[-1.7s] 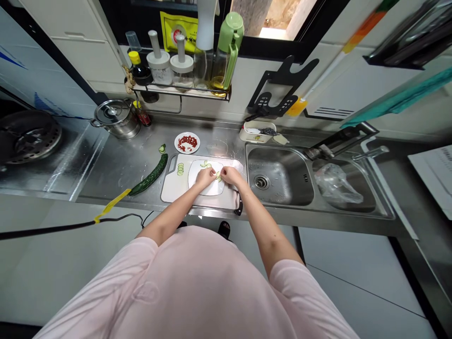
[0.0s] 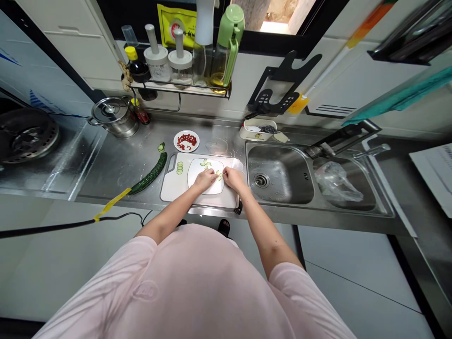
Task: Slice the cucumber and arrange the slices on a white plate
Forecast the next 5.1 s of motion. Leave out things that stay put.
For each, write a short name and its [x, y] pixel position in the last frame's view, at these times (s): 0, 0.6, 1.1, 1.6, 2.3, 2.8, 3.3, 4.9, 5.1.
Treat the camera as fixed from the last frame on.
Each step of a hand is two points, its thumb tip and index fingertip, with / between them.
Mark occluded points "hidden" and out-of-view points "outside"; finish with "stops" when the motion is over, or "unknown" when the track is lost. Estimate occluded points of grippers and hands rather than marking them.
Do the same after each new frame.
thin cucumber slice: hidden hidden hidden hidden hidden hidden hidden [180, 170] [190, 173]
left hand: [216, 178]/[218, 178] [215, 178]/[218, 178] [215, 178]/[219, 178] [214, 178]/[218, 178] [214, 178]/[218, 178] [213, 177]/[217, 174] [197, 182]/[200, 179] [181, 172]/[181, 170] [190, 171]/[189, 169]
right hand: [225, 175]/[224, 174] [225, 175]/[226, 175] [226, 175]/[226, 175] [227, 174]/[227, 174] [224, 175]/[223, 175] [224, 176]/[222, 174] [228, 182]/[225, 180] [224, 184]/[221, 182] [222, 182]/[218, 181]

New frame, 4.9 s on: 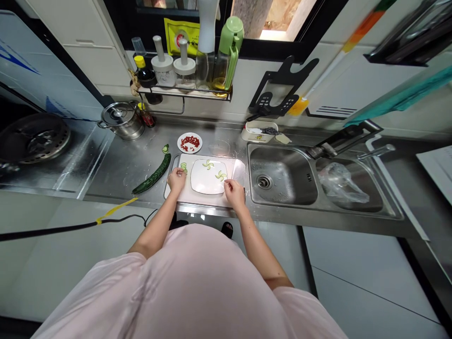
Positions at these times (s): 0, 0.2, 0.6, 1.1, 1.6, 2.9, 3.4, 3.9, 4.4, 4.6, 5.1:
thin cucumber slice: [184, 170] [193, 173] [206, 173] [208, 170] [209, 173] [209, 175] [208, 181] [207, 184] stops
left hand: [185, 173]/[184, 171] [193, 171]/[192, 169] [204, 172]/[203, 168] [207, 172]/[205, 169] [208, 171]/[208, 170] [208, 176]/[209, 171] [208, 183]/[207, 178] [207, 185]/[207, 180] stops
right hand: [227, 184]/[223, 182] [224, 181]/[221, 181] [211, 174]/[208, 172] [213, 173]/[211, 175] [212, 174]/[210, 175] [211, 178]/[210, 180] [209, 184]/[209, 186] [209, 187]/[209, 189] [209, 187]/[208, 188] [209, 187]/[208, 187] [209, 188]/[206, 185]

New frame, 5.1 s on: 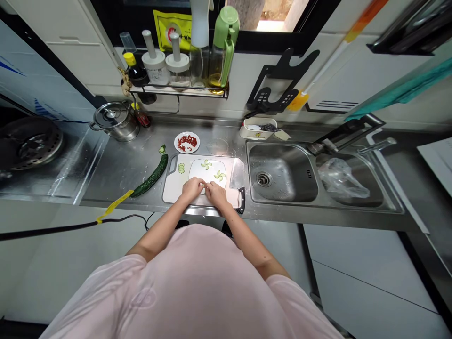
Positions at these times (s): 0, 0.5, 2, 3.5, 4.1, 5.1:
left hand: [203, 186]/[205, 184] [203, 185]/[204, 183] [204, 185]/[205, 183] [204, 185]/[205, 183] [204, 185]/[205, 183] [183, 178]/[183, 177]
right hand: [207, 189]/[205, 185] [207, 189]/[205, 187] [208, 190]/[207, 190] [207, 189]/[206, 189] [207, 189]/[206, 189] [225, 183]/[223, 184]

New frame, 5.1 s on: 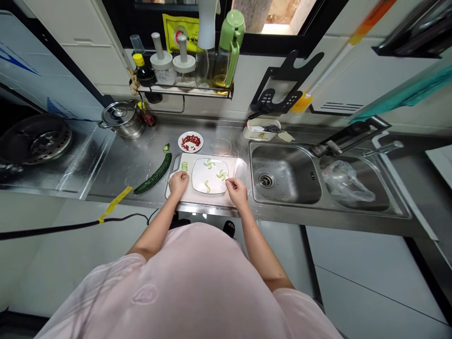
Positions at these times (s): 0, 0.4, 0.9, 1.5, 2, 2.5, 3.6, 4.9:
thin cucumber slice: hidden [184, 168] [184, 168] [198, 166] [210, 169] [210, 169] [209, 171] [208, 168]
left hand: [186, 176]/[187, 175] [185, 171]/[181, 170] [184, 171]/[182, 170] [199, 166]/[197, 164] [209, 169]/[205, 165] [207, 165]/[206, 163] [206, 165]/[210, 178] [209, 172]/[206, 165]
right hand: [228, 182]/[225, 183] [231, 183]/[228, 184] [229, 184]/[226, 185] [227, 182]/[224, 181] [216, 169]/[214, 166] [215, 166]/[213, 168] [213, 168]/[212, 171] [212, 170]/[212, 173]

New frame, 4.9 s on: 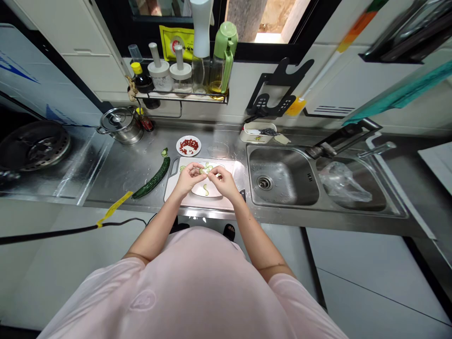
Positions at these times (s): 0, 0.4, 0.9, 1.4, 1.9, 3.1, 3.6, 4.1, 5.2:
thin cucumber slice: [206, 171] [205, 171] [206, 174] [206, 183] [207, 188] stops
left hand: [207, 176]/[204, 169] [206, 175]/[201, 165] [204, 177]/[203, 173] [203, 185]/[202, 182] [204, 189]/[204, 189] stops
right hand: [209, 174]/[210, 177] [210, 174]/[209, 174] [211, 175]/[211, 176] [210, 181]/[210, 182] [211, 186]/[210, 187] stops

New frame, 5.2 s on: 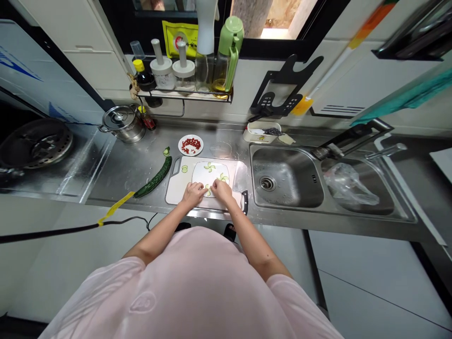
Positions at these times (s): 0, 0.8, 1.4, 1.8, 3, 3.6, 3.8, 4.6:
thin cucumber slice: [184, 169] [184, 169] [184, 168] hidden [200, 171] [201, 169] [201, 169] [197, 172]
left hand: [203, 192]/[208, 191] [193, 180]/[195, 177] [184, 171]/[182, 170] unknown
right hand: [213, 187]/[214, 188] [216, 184]/[216, 185] [218, 183]/[216, 184] [217, 181]/[216, 182] [205, 171]/[203, 172] [205, 174]/[203, 175] [204, 174]/[203, 175] [201, 176]/[200, 178]

